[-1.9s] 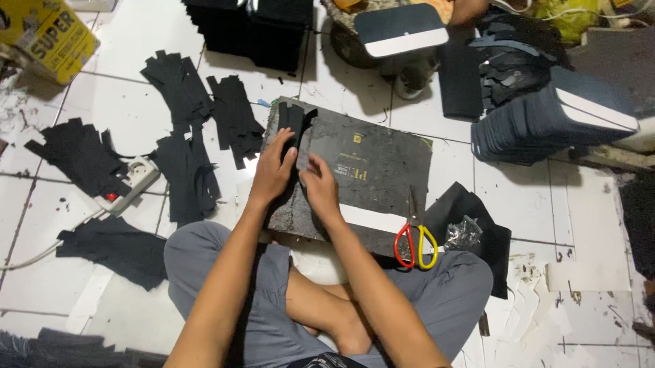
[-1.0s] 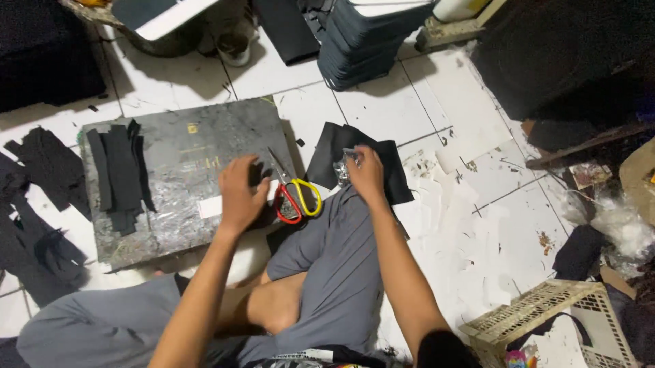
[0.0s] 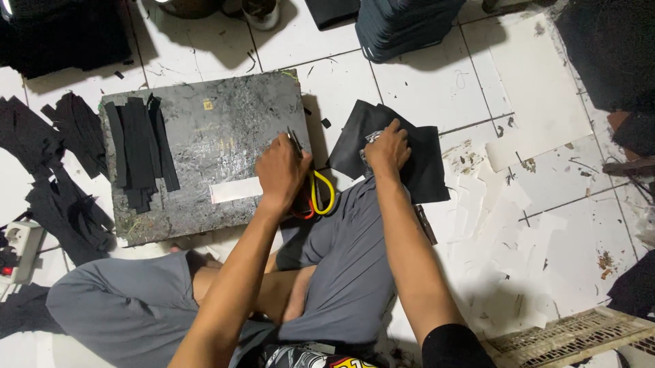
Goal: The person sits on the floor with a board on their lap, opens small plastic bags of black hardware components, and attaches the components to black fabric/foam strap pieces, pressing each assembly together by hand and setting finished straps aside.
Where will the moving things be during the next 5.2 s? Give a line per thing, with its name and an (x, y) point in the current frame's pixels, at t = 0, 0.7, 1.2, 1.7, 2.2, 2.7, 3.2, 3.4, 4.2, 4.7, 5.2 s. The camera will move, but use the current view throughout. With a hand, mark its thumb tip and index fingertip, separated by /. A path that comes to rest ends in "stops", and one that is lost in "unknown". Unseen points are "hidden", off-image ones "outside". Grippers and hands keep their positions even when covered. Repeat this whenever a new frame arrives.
scissors with red and yellow handles: (310, 182) (257, 125) (262, 125) (269, 128) (269, 128) (269, 128) (269, 128) (269, 128) (270, 125) (288, 137) (284, 166)
small clear plastic bag of hardware: (374, 141) (382, 129) (382, 125) (301, 158) (212, 188) (168, 195) (184, 206) (188, 199) (200, 193) (194, 189) (192, 188)
left hand: (302, 154)/(287, 149) (295, 123)/(299, 114) (301, 127)/(300, 110) (296, 174)/(297, 156) (217, 195)/(214, 184) (218, 204)/(204, 174) (230, 196)/(225, 188) (209, 183)/(208, 183) (233, 198)/(234, 189) (224, 190)/(224, 184) (221, 176)/(220, 172)
right hand: (376, 142)/(397, 123) (385, 133)/(398, 109) (387, 129)/(401, 102) (333, 154)/(320, 132) (253, 179)/(257, 169) (207, 183)/(205, 184) (203, 181)/(201, 180) (228, 195)/(220, 174) (251, 145)/(256, 133) (267, 154)/(280, 155) (281, 192)/(275, 154)

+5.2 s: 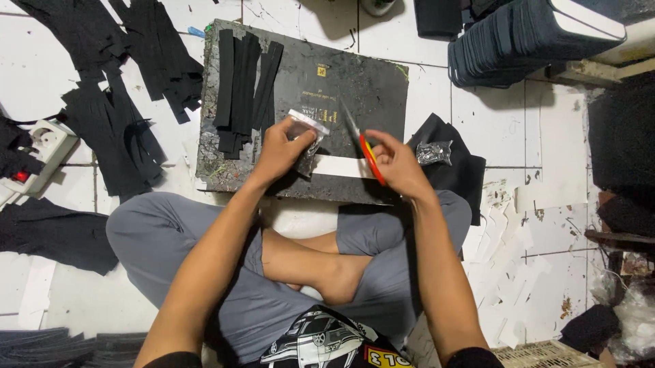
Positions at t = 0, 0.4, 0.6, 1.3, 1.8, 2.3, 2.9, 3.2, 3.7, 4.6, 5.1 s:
scissors with red and yellow handles: (364, 146) (377, 196) (371, 189) (357, 175) (357, 173) (363, 174) (352, 170) (350, 172) (351, 172) (373, 144) (390, 143)
small clear plastic bag of hardware: (306, 141) (307, 146) (308, 148) (306, 157) (304, 157) (308, 150) (308, 156) (308, 156) (309, 156) (306, 154) (303, 155)
left hand: (318, 137)/(316, 132) (313, 128)/(317, 128) (311, 128)/(316, 125) (318, 144)/(322, 137) (314, 141)/(318, 130) (312, 162)/(311, 135) (314, 168)/(315, 138) (313, 168)/(315, 137) (313, 167)/(315, 135) (317, 168)/(319, 143) (317, 161)/(318, 154)
right hand: (368, 171)/(368, 132) (363, 208)/(369, 186) (360, 206)/(367, 181) (350, 193)/(356, 166) (351, 193)/(356, 168) (355, 193)/(359, 167) (344, 189)/(349, 165) (341, 191)/(347, 164) (343, 187)/(349, 169) (370, 154)/(383, 131) (322, 124)/(329, 119)

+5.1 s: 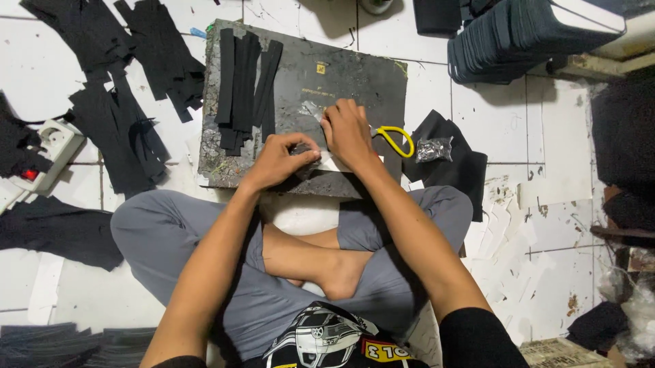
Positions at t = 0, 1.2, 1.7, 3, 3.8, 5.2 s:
scissors with red and yellow handles: (387, 139) (398, 137) (406, 130) (358, 78) stops
small clear plastic bag of hardware: (302, 153) (310, 146) (368, 152) (311, 162) (315, 154) (312, 155)
left hand: (316, 159)/(316, 151) (320, 136)/(315, 137) (374, 144)/(372, 144) (315, 141)/(308, 122) (315, 168)/(317, 143) (320, 167)/(318, 143)
right hand: (320, 123)/(327, 118) (385, 151)/(397, 136) (395, 141)/(403, 132) (315, 152)/(311, 139) (343, 143)/(331, 135) (340, 147)/(328, 138)

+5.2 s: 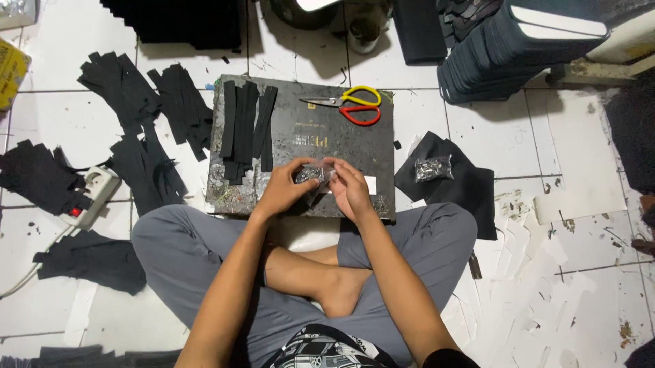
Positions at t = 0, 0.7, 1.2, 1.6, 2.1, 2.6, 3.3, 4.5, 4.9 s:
left hand: (318, 185)/(316, 163) (319, 184)/(317, 163) (318, 182)/(316, 162) (316, 180)/(315, 161) (315, 180)/(312, 161) (316, 180)/(316, 162) (318, 190)/(320, 168) (302, 188)/(316, 166) (294, 186)/(308, 162)
right hand: (338, 167)/(328, 159) (338, 166)/(328, 158) (339, 164)/(329, 156) (337, 163)/(328, 155) (336, 162)/(325, 154) (330, 172)/(326, 161) (420, 297)/(380, 284) (326, 190)/(328, 164) (323, 189)/(323, 166)

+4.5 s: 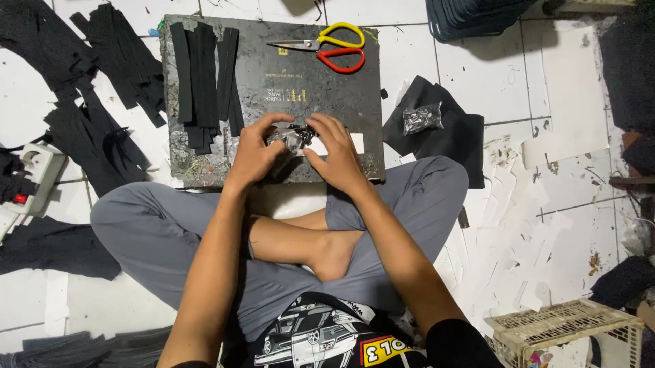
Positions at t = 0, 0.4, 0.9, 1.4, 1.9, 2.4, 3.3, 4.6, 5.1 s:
small clear plastic bag of hardware: (288, 140) (280, 143) (280, 144) (281, 144) (281, 146) (274, 145) (281, 141) (264, 147) (262, 144)
pile of small black hardware components: (306, 135) (301, 135) (308, 134) (308, 136) (305, 135) (298, 136) (306, 131) (294, 139) (292, 142)
left hand: (279, 150)/(292, 122) (268, 148)/(282, 119) (270, 141)/(281, 117) (274, 129)/(279, 115) (277, 133)/(279, 108) (262, 142)/(278, 108) (270, 144)/(286, 122) (254, 138)/(258, 98) (249, 134)/(252, 96)
right hand: (305, 149)/(305, 119) (302, 148)/(301, 123) (296, 147)/(294, 131) (303, 142)/(299, 125) (300, 147)/(296, 124) (297, 151)/(289, 125) (315, 136)/(306, 117) (295, 156)/(295, 122) (290, 144)/(290, 141)

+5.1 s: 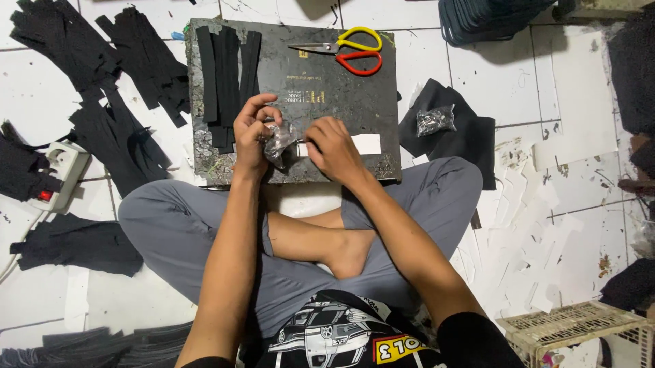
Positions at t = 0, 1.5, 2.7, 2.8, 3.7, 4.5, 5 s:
small clear plastic bag of hardware: (280, 143) (272, 141) (280, 143) (289, 145) (337, 77) stops
pile of small black hardware components: (308, 141) (324, 124) (325, 144) stops
left hand: (269, 132)/(271, 96) (257, 127)/(259, 92) (273, 128)/(276, 92) (280, 131)/(285, 96) (268, 101)/(281, 94) (316, 144)/(316, 131) (272, 112)/(274, 106)
right hand: (306, 143)/(307, 140) (300, 139)/(297, 132) (334, 127)/(323, 120) (306, 139)/(305, 124) (338, 71)/(324, 64) (330, 141)/(330, 134) (338, 134)/(337, 131)

